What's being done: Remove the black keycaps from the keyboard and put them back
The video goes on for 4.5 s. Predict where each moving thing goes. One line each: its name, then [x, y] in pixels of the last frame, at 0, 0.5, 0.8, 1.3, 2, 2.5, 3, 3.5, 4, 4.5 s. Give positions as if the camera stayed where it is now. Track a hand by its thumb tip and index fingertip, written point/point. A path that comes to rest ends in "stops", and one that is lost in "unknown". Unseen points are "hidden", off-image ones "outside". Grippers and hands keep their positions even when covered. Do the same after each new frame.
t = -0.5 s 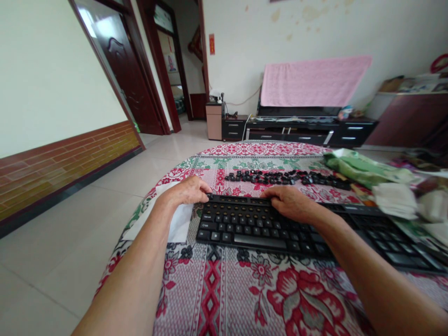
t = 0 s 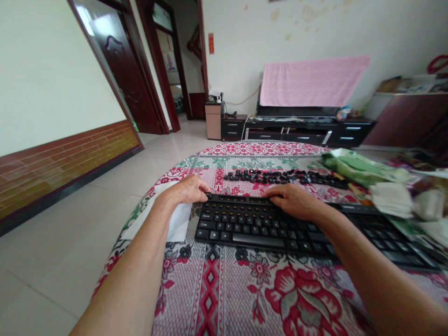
small black keycap: [209, 195] [209, 195] [209, 196] [209, 195] [209, 195] [208, 194] [210, 186] [215, 191] stops
left hand: [204, 200]/[210, 199] [204, 200]/[209, 200] [204, 201]/[210, 201] [204, 200]/[211, 201] [203, 200]/[209, 200] [203, 200]/[209, 198] [209, 190]/[212, 185] [213, 189]/[216, 189] [217, 187]/[221, 188] [216, 187]/[220, 189]

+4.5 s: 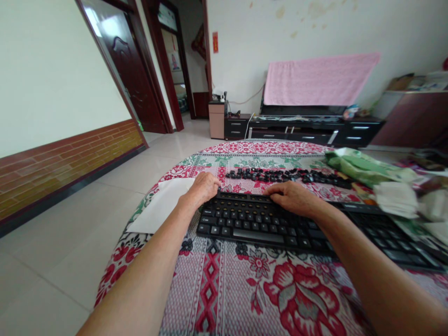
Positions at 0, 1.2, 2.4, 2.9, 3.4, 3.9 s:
left hand: [218, 185]/[222, 186] [220, 184]/[222, 181] [218, 185]/[222, 181] [218, 183]/[222, 179] [215, 181]/[217, 178] [228, 184]/[229, 183]
right hand: [275, 197]/[264, 198] [276, 197]/[266, 200] [300, 194]/[295, 198] [300, 192]/[297, 199] [319, 196]/[310, 198] [369, 200]/[355, 202]

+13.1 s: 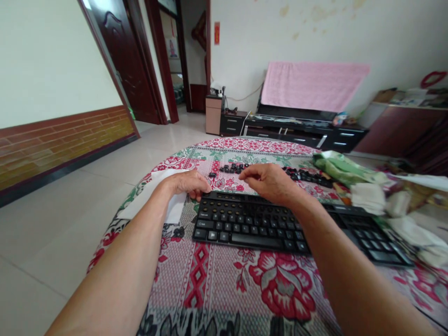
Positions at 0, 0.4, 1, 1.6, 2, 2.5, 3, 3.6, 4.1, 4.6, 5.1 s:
wide black keycap: [204, 216] [204, 216] hidden hidden [228, 184] [227, 187] [230, 185] [234, 177] [229, 174] [230, 186] [223, 190]
right hand: [251, 181]/[239, 182] [229, 206]/[218, 208] [205, 214]/[204, 213] [207, 211]/[208, 214] [230, 183]/[231, 188] [228, 188]/[231, 194] [231, 182]/[235, 190] [231, 171]/[230, 176] [232, 176]/[230, 176] [234, 187]/[230, 190] [231, 192]/[225, 197]

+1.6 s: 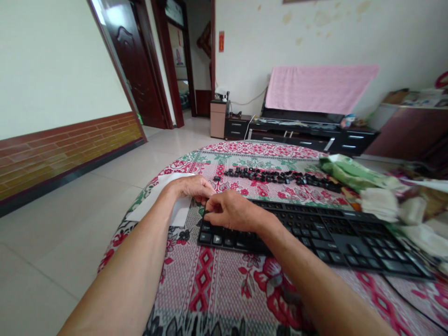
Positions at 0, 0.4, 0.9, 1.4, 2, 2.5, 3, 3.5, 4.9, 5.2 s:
wide black keycap: hidden [232, 188] [231, 191] [234, 189] [238, 181] [233, 178] [235, 190] [227, 194] hidden hidden
right hand: [212, 214]/[213, 218] [234, 187]/[235, 192] [233, 192]/[235, 198] [235, 186]/[239, 194] [235, 175]/[235, 180] [237, 181]/[234, 180] [238, 191]/[234, 194] [235, 196]/[229, 201] [213, 220]/[212, 223] [213, 217]/[210, 219]

